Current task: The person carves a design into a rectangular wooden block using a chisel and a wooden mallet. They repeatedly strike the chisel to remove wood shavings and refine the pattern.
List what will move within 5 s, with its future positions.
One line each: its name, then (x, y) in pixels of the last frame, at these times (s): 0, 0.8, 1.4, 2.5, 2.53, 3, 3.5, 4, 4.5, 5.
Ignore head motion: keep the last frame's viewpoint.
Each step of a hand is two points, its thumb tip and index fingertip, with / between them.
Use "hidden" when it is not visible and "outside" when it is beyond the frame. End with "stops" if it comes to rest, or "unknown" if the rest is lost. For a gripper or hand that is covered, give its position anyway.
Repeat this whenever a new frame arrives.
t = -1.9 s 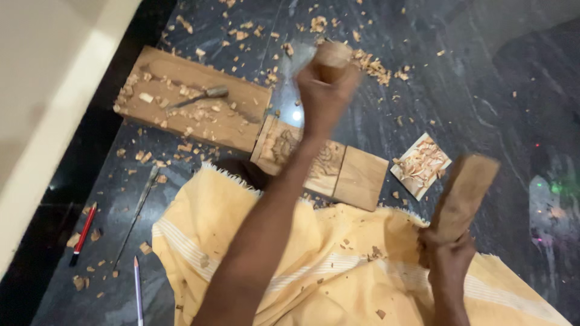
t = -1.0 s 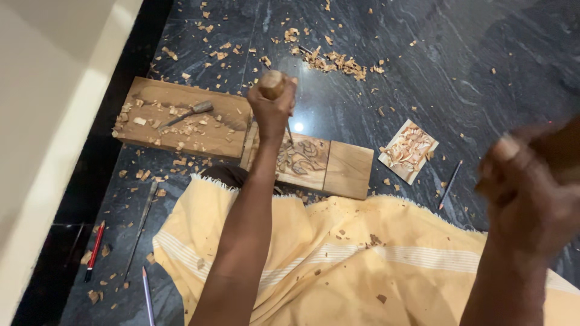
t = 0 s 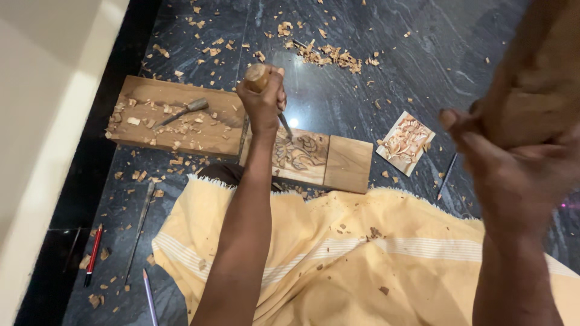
chisel with round wooden handle: (270, 98) (263, 104) (284, 100) hidden hidden (281, 124) (240, 95) (270, 82) (262, 90) (328, 106)
flat wooden mallet: (535, 81) (426, 68) (477, 105) (314, 105) (313, 106) (316, 94) (386, 140) (380, 152) stops
left hand: (280, 72)/(278, 73) (265, 71)/(263, 73) (302, 77)/(299, 76) (300, 105)/(296, 106) (300, 104)/(292, 104) (300, 117)/(290, 120) (239, 68)/(231, 73) (284, 55)/(276, 49) (283, 68)/(268, 61) (349, 105)/(347, 100)
right hand: (453, 115)/(475, 120) (395, 121)/(432, 100) (411, 158)/(463, 124) (365, 115)/(372, 97) (363, 115)/(369, 96) (353, 129)/(357, 109) (365, 170)/(384, 161) (354, 177)/(374, 168) stops

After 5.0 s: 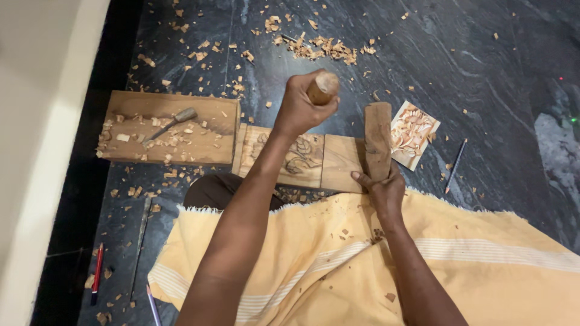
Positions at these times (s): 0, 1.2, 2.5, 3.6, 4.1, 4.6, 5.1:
chisel with round wooden handle: (315, 101) (328, 110) (239, 98) (246, 104) (233, 102) (238, 122) (245, 118)
flat wooden mallet: (378, 143) (378, 143) (413, 124) (326, 50) (285, 14) (385, 30) (226, 24)
wooden block with carved floral design: (303, 158) (302, 161) (293, 169) stops
left hand: (338, 98)/(336, 93) (346, 113)/(345, 110) (234, 58)/(235, 71) (243, 80)/(243, 80) (208, 64)/(216, 72) (232, 92)/(231, 94) (242, 90)/(237, 91)
right hand: (354, 173)/(372, 161) (355, 175)/(370, 162) (375, 162)/(393, 152) (261, 35)/(262, 24) (273, 9)/(282, 3) outside (252, 41)/(240, 24)

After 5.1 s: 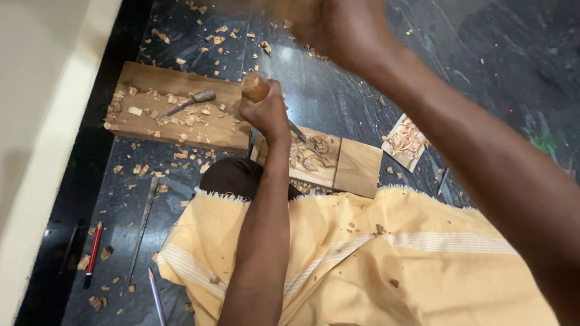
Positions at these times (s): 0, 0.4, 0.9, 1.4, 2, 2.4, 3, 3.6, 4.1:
chisel with round wooden handle: (272, 108) (270, 114) (271, 117) (324, 88) (356, 94) (354, 99) (367, 110) (342, 93) (343, 99)
flat wooden mallet: (285, 14) (253, 60) (349, 37) (411, 171) (402, 165) (402, 167) (462, 93) (454, 164) (455, 160)
wooden block with carved floral design: (316, 160) (316, 160) (316, 160) (327, 168) (331, 166) (332, 168) (342, 165) stops
left hand: (274, 81)/(268, 81) (266, 90)/(262, 90) (251, 84)/(254, 96) (343, 64)/(339, 58) (383, 81)/(376, 80) (381, 84)/(375, 83) (385, 104)/(386, 91) (371, 71)/(358, 69) (372, 85)/(362, 82)
right hand: (305, 34)/(299, 15) (280, 40)/(280, 20) (338, 76)/(357, 30) (384, 194)/(394, 191) (378, 192)/(388, 184) (379, 193)/(388, 185) (445, 125)/(459, 120) (419, 191)/(438, 188) (421, 188)/(444, 179)

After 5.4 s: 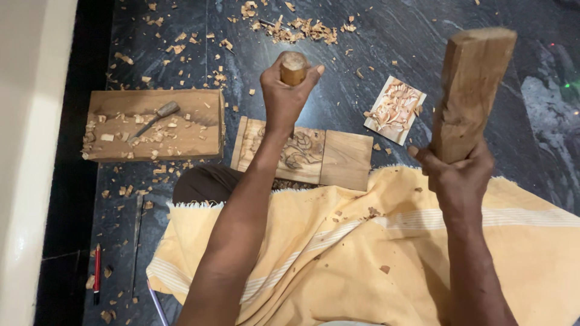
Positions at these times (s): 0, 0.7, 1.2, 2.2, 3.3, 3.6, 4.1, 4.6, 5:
chisel with round wooden handle: (292, 86) (300, 86) (306, 87) (302, 87) (350, 137) (346, 135) (348, 135) (339, 130) (340, 122)
flat wooden mallet: (467, 100) (459, 66) (393, 34) (365, 64) (419, 155) (425, 154) (515, 174) (507, 169) (497, 154)
left hand: (320, 67)/(309, 70) (326, 64)/(314, 67) (327, 70)/(318, 66) (322, 72)/(311, 68) (394, 136)/(381, 121) (386, 131)/(374, 120) (383, 130)/(373, 115) (371, 120)/(363, 110) (370, 116)/(360, 98)
right hand: (414, 149)/(438, 142) (399, 121)/(437, 94) (382, 75)/(404, 51) (380, 117)/(403, 84) (388, 183)/(396, 184) (393, 183)/(402, 183) (468, 167)/(509, 163) (454, 172)/(489, 170) (445, 164)/(476, 161)

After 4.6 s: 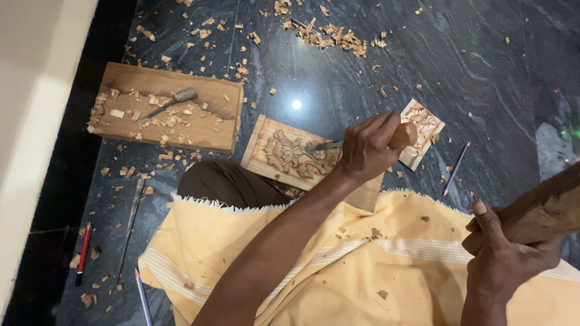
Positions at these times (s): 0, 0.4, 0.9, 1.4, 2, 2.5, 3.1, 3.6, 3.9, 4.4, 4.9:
chisel with round wooden handle: (366, 141) (367, 133) (320, 82) (329, 86) (338, 85) (338, 97) (331, 80) (342, 101) (352, 111) (355, 110) (350, 108)
flat wooden mallet: (535, 213) (530, 197) (516, 100) (511, 43) (445, 27) (434, 29) (454, 65) (515, 82) (532, 74) (406, 78) (401, 76)
left hand: (400, 137)/(396, 126) (399, 132)/(394, 113) (347, 58)/(340, 50) (356, 64)/(350, 61) (362, 69)/(356, 64) (362, 81)/(354, 75) (359, 57)/(350, 57) (371, 85)/(364, 82) (380, 100)/(379, 94) (383, 105)/(375, 100) (375, 97)/(368, 92)
right hand: (479, 205)/(516, 210) (472, 197)/(506, 199) (449, 145)/(483, 138) (459, 59)/(501, 38) (402, 59)/(428, 25) (402, 73)/(423, 43) (411, 110)/(444, 90) (446, 128)/(479, 120) (453, 110)/(494, 97) (420, 108)/(445, 78) (404, 114)/(432, 84)

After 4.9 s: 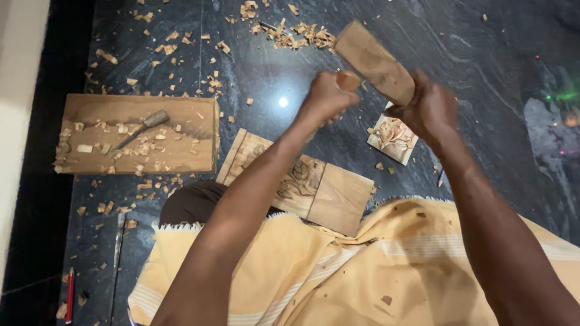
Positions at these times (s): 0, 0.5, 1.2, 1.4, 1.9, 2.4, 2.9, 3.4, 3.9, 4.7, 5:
chisel with round wooden handle: (330, 107) (302, 95) (314, 103) (293, 76) (254, 47) (190, 61) (335, 102) (333, 113) (335, 111) (334, 114) (326, 107)
flat wooden mallet: (378, 66) (451, 64) (372, 63) (420, 65) (403, 169) (368, 120) (395, 141) (424, 153) (498, 134) (394, 124) (419, 121)
wooden block with carved floral design: (296, 182) (296, 182) (296, 182) (296, 182) (296, 182) (287, 163) (282, 150) stops
left hand: (354, 93)/(346, 88) (329, 62)/(320, 64) (343, 84)/(338, 79) (331, 55)/(323, 46) (266, 3)/outside (204, 17)/(179, 2) (384, 95)/(371, 80) (376, 106)/(366, 94) (368, 103)/(363, 96) (359, 108)/(364, 96) (363, 103)/(365, 85)
right hand: (387, 106)/(411, 70) (406, 112)/(440, 88) (388, 106)/(407, 69) (395, 119)/(426, 83) (378, 199)/(385, 195) (345, 154)/(364, 146) (371, 171)/(381, 174) (395, 179)/(403, 181) (440, 146)/(467, 143) (377, 153)/(388, 147) (382, 155)/(399, 146)

